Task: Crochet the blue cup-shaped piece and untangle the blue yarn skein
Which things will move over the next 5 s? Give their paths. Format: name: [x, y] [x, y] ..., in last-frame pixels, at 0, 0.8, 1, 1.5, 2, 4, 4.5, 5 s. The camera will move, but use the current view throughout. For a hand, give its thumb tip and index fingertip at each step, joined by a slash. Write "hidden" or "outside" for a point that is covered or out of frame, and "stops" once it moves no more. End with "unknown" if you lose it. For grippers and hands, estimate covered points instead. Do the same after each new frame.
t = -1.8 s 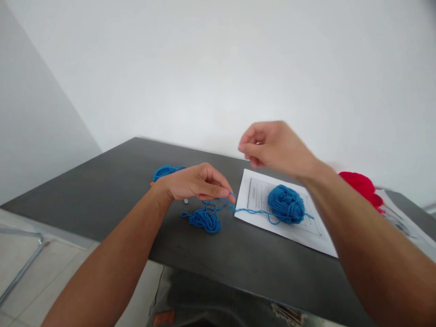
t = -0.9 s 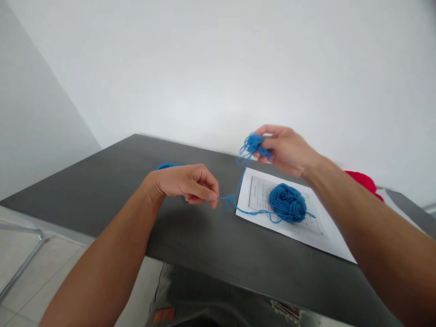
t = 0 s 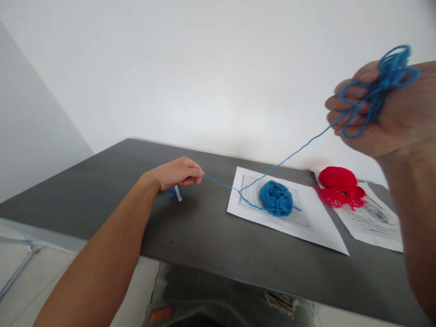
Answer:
small tangled bunch of blue yarn: [383, 84] [206, 190] [206, 190] [223, 177] [316, 103] [203, 199] [218, 213] [323, 95]
left hand: [208, 178]/[198, 184] [195, 199]/[198, 204] [192, 208]/[194, 211] [191, 205]/[189, 206] [201, 182]/[207, 176] [217, 186]/[211, 191] [213, 213]/[208, 220] [224, 189]/[212, 192]
right hand: [359, 67]/[377, 80] [242, 219]/[228, 220] [212, 190]/[206, 191] [214, 179]/[214, 179] [310, 99]/[314, 90] [225, 210]/[212, 212] [205, 208]/[208, 206] [317, 77]/[331, 85]

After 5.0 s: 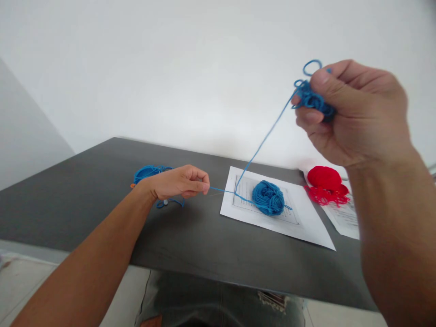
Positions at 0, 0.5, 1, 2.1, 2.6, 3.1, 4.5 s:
small tangled bunch of blue yarn: [313, 96] [254, 179] [204, 197] [336, 83] [232, 188] [203, 196] [228, 191]
left hand: [215, 191]/[203, 195] [215, 172]/[207, 180] [208, 188]/[207, 191] [208, 170]/[201, 176] unknown
right hand: [307, 78]/[320, 86] [229, 183]/[238, 181] [223, 200]/[221, 208] [316, 78]/[337, 81] [206, 198]/[213, 195] [217, 179]/[215, 186] [211, 199]/[207, 201]

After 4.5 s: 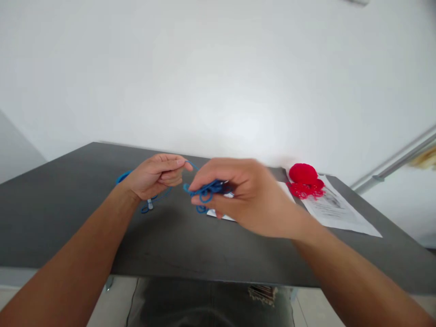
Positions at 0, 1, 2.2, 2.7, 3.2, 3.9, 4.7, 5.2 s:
blue yarn skein: [254, 197] [254, 197] [254, 197] [254, 197] [251, 192] [264, 181] [264, 184] [252, 190]
small tangled bunch of blue yarn: [206, 191] [214, 176] [396, 137] [296, 190] [299, 188] stops
left hand: [186, 163]/[189, 168] [180, 203]/[175, 211] [159, 139]/[163, 145] [136, 149]/[126, 145] [237, 195]/[238, 181] [244, 180]/[236, 170] [231, 165]/[230, 169] [216, 151]/[216, 151]
right hand: [192, 200]/[187, 201] [205, 181]/[206, 181] [378, 130]/[402, 134] [286, 184]/[290, 179] [250, 206]/[244, 187] [263, 183]/[258, 173] [259, 192]/[266, 169] [256, 195]/[257, 185]

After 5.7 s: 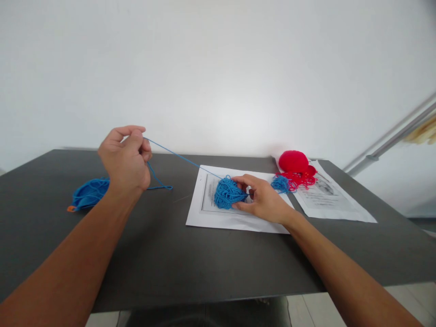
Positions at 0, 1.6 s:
blue yarn skein: [230, 193] [259, 178]
left hand: [144, 133]/[142, 131] [95, 118]/[75, 120]
right hand: [234, 205]/[230, 182] [255, 173]/[257, 167]

